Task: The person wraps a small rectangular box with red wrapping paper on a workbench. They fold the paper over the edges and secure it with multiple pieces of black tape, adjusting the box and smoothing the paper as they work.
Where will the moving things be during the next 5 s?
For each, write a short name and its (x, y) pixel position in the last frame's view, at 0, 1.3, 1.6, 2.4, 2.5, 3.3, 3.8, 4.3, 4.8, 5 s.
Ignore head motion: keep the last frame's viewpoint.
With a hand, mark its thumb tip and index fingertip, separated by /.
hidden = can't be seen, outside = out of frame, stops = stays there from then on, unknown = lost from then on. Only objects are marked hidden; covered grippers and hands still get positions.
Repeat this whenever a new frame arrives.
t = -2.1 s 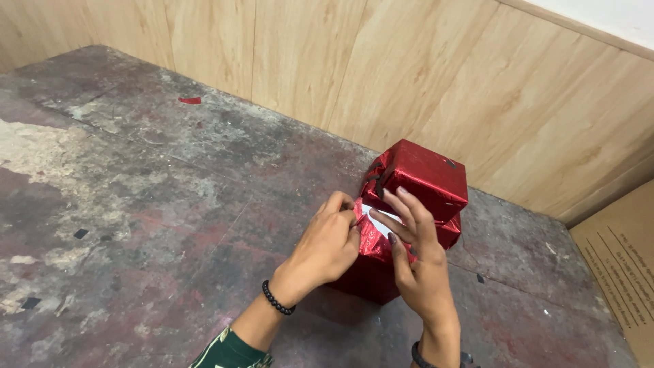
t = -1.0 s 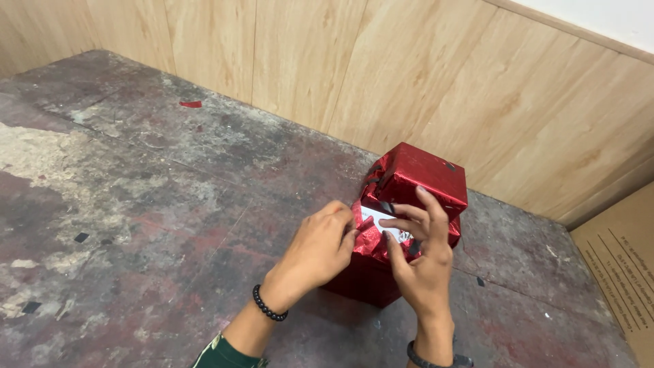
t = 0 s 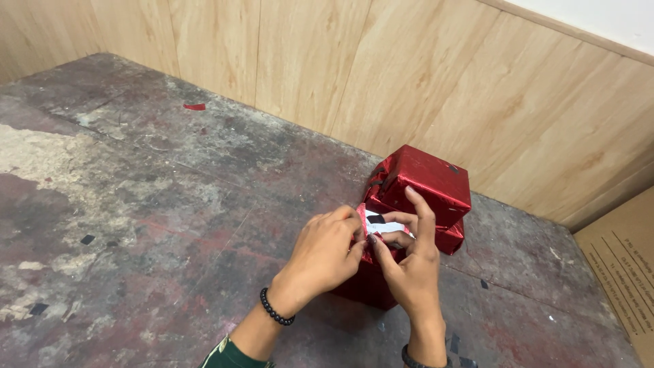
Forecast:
black tape strip: (375, 219) (384, 229) (373, 237) (369, 236) (373, 232) (372, 231) (373, 233) stops
left hand: (362, 244)/(357, 238) (364, 237)/(363, 230) (364, 239)/(362, 230) (361, 240)/(365, 237) (360, 240)/(364, 237) (361, 246)/(364, 241) (360, 247)/(363, 242) (362, 249)/(364, 243) (437, 332)/(431, 325) outside/(449, 367)
right hand: (376, 239)/(411, 190) (393, 235)/(430, 193) (380, 237)/(410, 192) (401, 246)/(377, 230) (406, 250)/(379, 228) (407, 259)/(380, 228) (400, 261)/(375, 229) (393, 253)/(373, 229) (467, 291)/(462, 277) (483, 325)/(480, 315)

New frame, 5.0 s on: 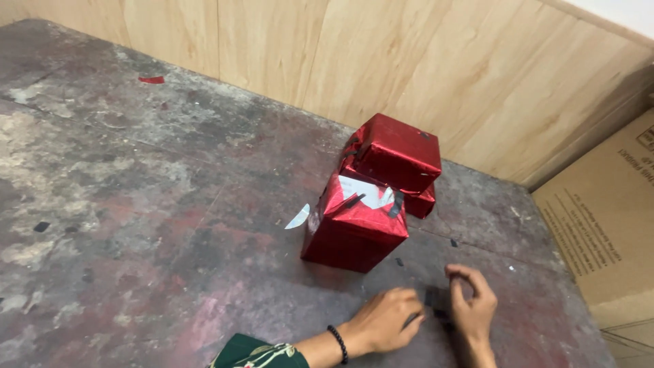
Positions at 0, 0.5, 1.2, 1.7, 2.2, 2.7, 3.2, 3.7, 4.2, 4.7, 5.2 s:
short black tape piece: hidden hidden hidden hidden hidden (432, 215) (372, 197) (367, 197) (367, 202) (359, 195) (366, 199)
left hand: (424, 320)/(423, 316) (403, 316)/(412, 307) (406, 319)/(412, 308) (406, 319)/(413, 310) (410, 323)/(418, 314) (379, 203)/(383, 185) (355, 201)/(357, 194) (360, 205)/(361, 197) (352, 202)/(354, 197) (348, 191)/(349, 186) (355, 192)/(357, 186)
right hand: (453, 278)/(450, 269) (433, 297)/(432, 286) (436, 295)/(436, 286) (436, 304)/(439, 292) (438, 296)/(445, 291) (440, 219)/(444, 206) (383, 205)/(384, 195) (376, 205)/(374, 195) (381, 202)/(369, 197) (378, 205)/(373, 193) (374, 206)/(371, 200)

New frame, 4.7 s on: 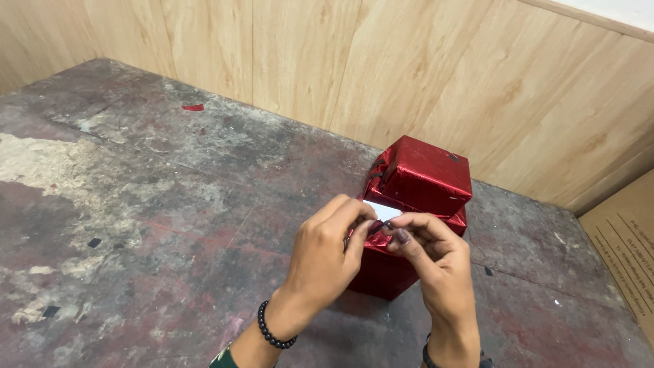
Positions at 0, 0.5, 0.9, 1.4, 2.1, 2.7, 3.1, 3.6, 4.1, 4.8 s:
short black tape piece: (380, 226) (387, 231) (385, 236) (384, 228) (385, 231) (380, 238) (381, 233) (385, 227) (415, 225) (411, 227)
left hand: (367, 223)/(369, 218) (374, 225)/(376, 219) (376, 232)/(386, 222) (376, 228)/(381, 208) (374, 234)/(376, 224) (372, 241)/(370, 233) (369, 237)/(366, 229) (377, 237)/(378, 222) (378, 233)/(367, 220) (365, 225)/(359, 227)
right hand: (401, 236)/(395, 224) (396, 238)/(393, 230) (394, 238)/(392, 231) (392, 239)/(392, 224) (393, 238)/(392, 224) (388, 241)/(389, 233) (393, 240)/(397, 233) (393, 241)/(402, 223) (428, 225)/(446, 211) (421, 227)/(435, 209)

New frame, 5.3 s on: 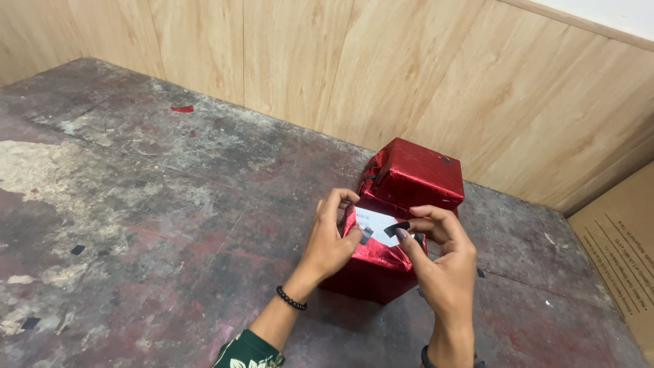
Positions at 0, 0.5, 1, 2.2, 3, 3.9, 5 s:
red foil-wrapped box with exposed white end: (372, 257) (372, 264) (372, 264) (376, 270) (378, 259) stops
black tape strip: (366, 235) (368, 252) (368, 251) (368, 257) (370, 241) stops
short black tape piece: (395, 229) (378, 237) (378, 234) stops
small black tape piece: hidden hidden hidden hidden hidden (471, 355) (444, 349)
left hand: (355, 228)/(355, 199) (356, 243)/(365, 215) (356, 244)/(365, 238) (358, 250)/(364, 250) (434, 339)/(435, 325) outside (432, 357)/(441, 325)
right hand: (402, 234)/(414, 210) (379, 238)/(390, 212) (377, 239)/(394, 204) (415, 240)/(440, 216) (467, 331)/(465, 321) (485, 365)/(485, 356) (451, 353)/(458, 349)

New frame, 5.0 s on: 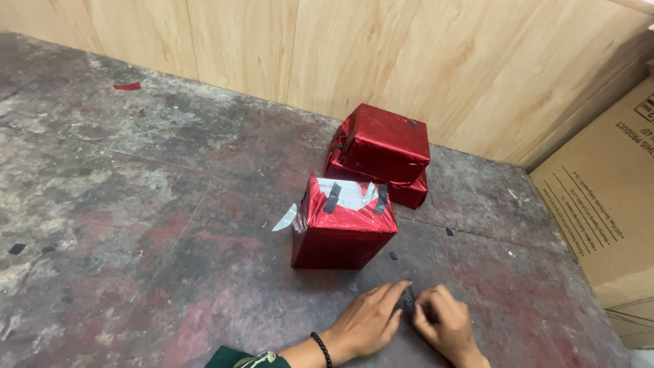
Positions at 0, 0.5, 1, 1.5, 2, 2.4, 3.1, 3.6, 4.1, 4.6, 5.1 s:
red foil-wrapped box with exposed white end: (342, 224) (342, 224) (342, 224) (342, 224) (342, 224) (343, 224) (346, 231) stops
small black tape piece: (411, 304) (403, 310) (414, 279) (317, 189) (346, 218) (406, 186) (387, 186) (378, 191) (381, 190) (374, 201) (370, 208)
left hand: (398, 312)/(406, 281) (401, 309)/(402, 293) (409, 271)/(412, 259) (306, 182)/(307, 169) (330, 216)/(340, 194) (321, 194)/(301, 166) (335, 211)/(319, 179) (371, 248)/(381, 207) (369, 250)/(367, 212) stops
right hand: (417, 307)/(423, 302) (401, 317)/(407, 310) (417, 281)/(426, 277) (375, 211)/(383, 197) (364, 227)/(362, 217) (414, 193)/(415, 185) (395, 190)/(392, 188) (385, 194)/(386, 187) (392, 197)/(392, 188) (386, 204)/(386, 194) (381, 212)/(380, 204)

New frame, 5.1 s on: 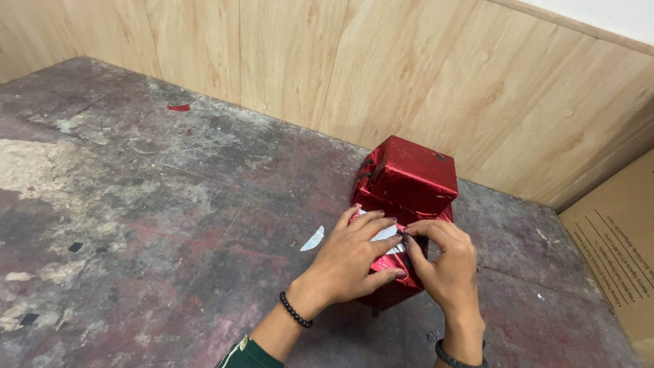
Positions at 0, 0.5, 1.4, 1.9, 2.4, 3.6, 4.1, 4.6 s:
right hand: (413, 239)/(412, 231) (409, 243)/(406, 233) (406, 239)/(403, 229) (414, 254)/(404, 233) (430, 251)/(408, 236) (456, 252)/(436, 235) (480, 343)/(479, 336) (469, 365)/(481, 354)

